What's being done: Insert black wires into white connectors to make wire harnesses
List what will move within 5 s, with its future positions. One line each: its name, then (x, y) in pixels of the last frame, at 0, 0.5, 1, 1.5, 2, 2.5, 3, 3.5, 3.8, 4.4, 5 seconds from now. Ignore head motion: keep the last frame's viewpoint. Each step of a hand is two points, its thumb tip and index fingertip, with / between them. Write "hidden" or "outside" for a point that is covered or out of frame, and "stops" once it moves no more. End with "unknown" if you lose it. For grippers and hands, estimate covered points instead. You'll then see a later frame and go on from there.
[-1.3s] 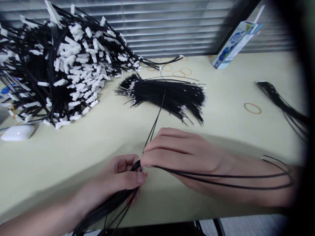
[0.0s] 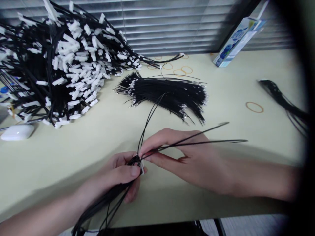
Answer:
black wire harness with white connectors: (130, 172) (130, 172) (131, 173) (132, 174) (130, 175) (118, 158) (119, 158) (131, 178) stops
pair of thin black wires: (194, 138) (209, 164) (208, 167) (211, 178) (200, 133) hidden hidden hidden hidden hidden hidden
single black wire: hidden hidden hidden hidden hidden hidden (178, 52) (177, 119) (172, 110) (166, 122) (234, 165)
left hand: (143, 167)/(146, 173) (143, 166)/(145, 175) (143, 166)/(147, 173) (145, 166)/(135, 189) (143, 169)/(146, 174) (120, 151)/(134, 161) (124, 150)/(136, 156) (146, 172)/(149, 179) (145, 172)/(150, 182) (146, 169)/(146, 187) (145, 171)/(147, 183)
right hand: (147, 153)/(141, 155) (153, 163)/(141, 163) (152, 167)/(139, 164) (152, 172)/(141, 167) (149, 151)/(144, 152) (182, 101)/(190, 106) (200, 65)/(195, 73) (157, 151)/(153, 161) (154, 158)/(149, 163) (149, 172)/(148, 173) (152, 178)/(145, 181)

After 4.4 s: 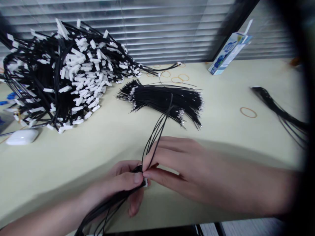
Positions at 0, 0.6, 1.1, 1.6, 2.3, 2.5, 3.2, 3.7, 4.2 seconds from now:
black wire harness with white connectors: (133, 180) (132, 181) (134, 181) (120, 167) (126, 165) (128, 166) (131, 171) stops
single black wire: (163, 128) (223, 166) (179, 124) hidden hidden hidden hidden hidden hidden
single black wire: hidden hidden hidden hidden (167, 79) (168, 70) (146, 124) (149, 128) (162, 127)
left hand: (145, 172)/(146, 189) (144, 173)/(146, 186) (145, 181)/(149, 184) (123, 161)/(137, 169) (131, 154)/(141, 165) (133, 155)/(142, 166) (135, 160)/(144, 171) (140, 161)/(145, 172) (141, 160)/(144, 172)
right hand: (148, 173)/(147, 175) (151, 179)/(145, 183) (148, 151)/(148, 152) (189, 121)/(204, 119) (185, 84)/(187, 92) (188, 75)/(183, 85) (151, 159)/(149, 158) (145, 168)/(144, 168) (144, 166)/(144, 164)

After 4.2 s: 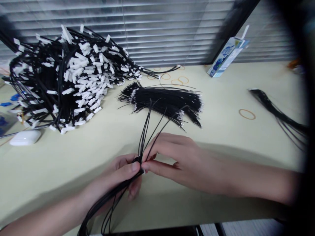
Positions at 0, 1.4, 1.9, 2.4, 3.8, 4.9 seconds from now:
black wire harness with white connectors: (134, 172) (128, 165) (127, 165) hidden (133, 171) (133, 171)
single black wire: hidden hidden (165, 107) (260, 45) (191, 147) (180, 154)
left hand: (142, 160)/(145, 172) (134, 155)/(141, 165) (132, 153)/(142, 163) unknown
right hand: (146, 165)/(145, 164) (171, 102)/(177, 110) (174, 113)/(182, 115) (218, 56)/(212, 63) (149, 154)/(143, 158) (147, 169)/(137, 168)

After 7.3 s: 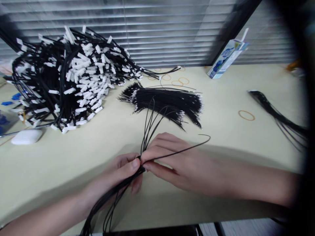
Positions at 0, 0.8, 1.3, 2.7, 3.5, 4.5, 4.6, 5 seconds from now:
black wire harness with white connectors: (135, 170) (136, 171) (122, 156) (134, 168) stops
single black wire: (182, 150) (185, 161) hidden hidden hidden hidden hidden hidden
single black wire: hidden hidden hidden (154, 126) (158, 129) (157, 130) (158, 131) (157, 133)
left hand: (142, 157)/(146, 174) (144, 159)/(145, 174) (124, 146)/(138, 157) (139, 155)/(146, 168) (141, 155)/(144, 169) (143, 156)/(143, 171) stops
right hand: (148, 165)/(142, 165) (147, 168)/(144, 168) (177, 100)/(175, 106) (149, 158)/(146, 159) (150, 160)/(152, 158) (147, 164)/(145, 164) (147, 166)/(144, 166) (144, 172)/(145, 166)

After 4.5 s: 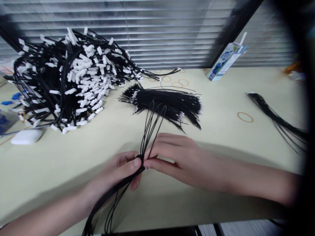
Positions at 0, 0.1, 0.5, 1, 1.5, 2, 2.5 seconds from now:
black wire harness with white connectors: (136, 169) (136, 168) (135, 169) (133, 168) (132, 160) (132, 160) (133, 163)
left hand: (144, 157)/(144, 171) (143, 157)/(143, 171) (144, 157)/(142, 173) (142, 156)/(143, 169) (141, 158)/(143, 156) (144, 157)/(136, 161) (139, 157)/(147, 160)
right hand: (148, 164)/(145, 164) (148, 166)/(144, 166) (144, 173)/(145, 167) (142, 169)/(146, 162) (146, 152)/(142, 150) (141, 153)/(139, 151) (141, 155)/(139, 150)

